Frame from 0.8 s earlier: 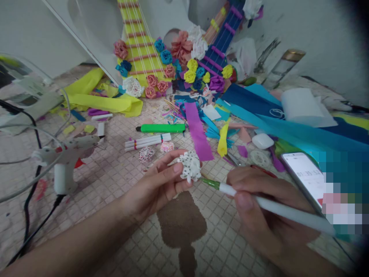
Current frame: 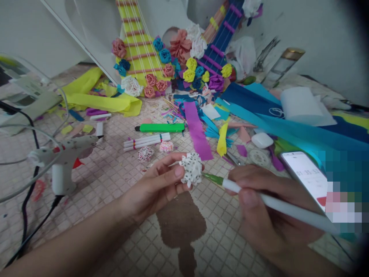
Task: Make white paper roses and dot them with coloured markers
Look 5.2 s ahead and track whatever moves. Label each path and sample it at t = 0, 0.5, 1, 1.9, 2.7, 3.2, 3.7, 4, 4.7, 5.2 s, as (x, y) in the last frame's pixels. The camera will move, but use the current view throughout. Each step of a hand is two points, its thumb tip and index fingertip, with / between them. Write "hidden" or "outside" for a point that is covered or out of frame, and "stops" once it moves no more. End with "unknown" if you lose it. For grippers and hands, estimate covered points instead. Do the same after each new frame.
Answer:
white paper rose with green dots: (191, 169) (192, 170) (192, 172) (193, 172) (195, 170) (183, 194) stops
white marker with green tip: (276, 204) (272, 207) (277, 200) (268, 223) (273, 217) (289, 180) (286, 159) (279, 160) (243, 178) (241, 186)
small white marker cap: hidden hidden hidden hidden hidden hidden (154, 164) (157, 167) (185, 175) (186, 178)
left hand: (186, 171)/(191, 159) (185, 173)/(191, 159) (186, 176)/(191, 161) (189, 178)/(191, 165) (188, 176)/(192, 162) (183, 163)/(186, 165) (154, 167)/(154, 164) (157, 169)/(157, 167) (183, 180)/(186, 176) (188, 183)/(192, 184)
right hand: (235, 193)/(238, 186) (233, 196)/(235, 190) (234, 187)/(236, 179) (228, 202)/(230, 208) (238, 204)/(237, 205) (266, 169)/(262, 175) (258, 152)/(259, 159) (250, 152)/(251, 160) (211, 177)/(213, 176) (207, 185)/(208, 180)

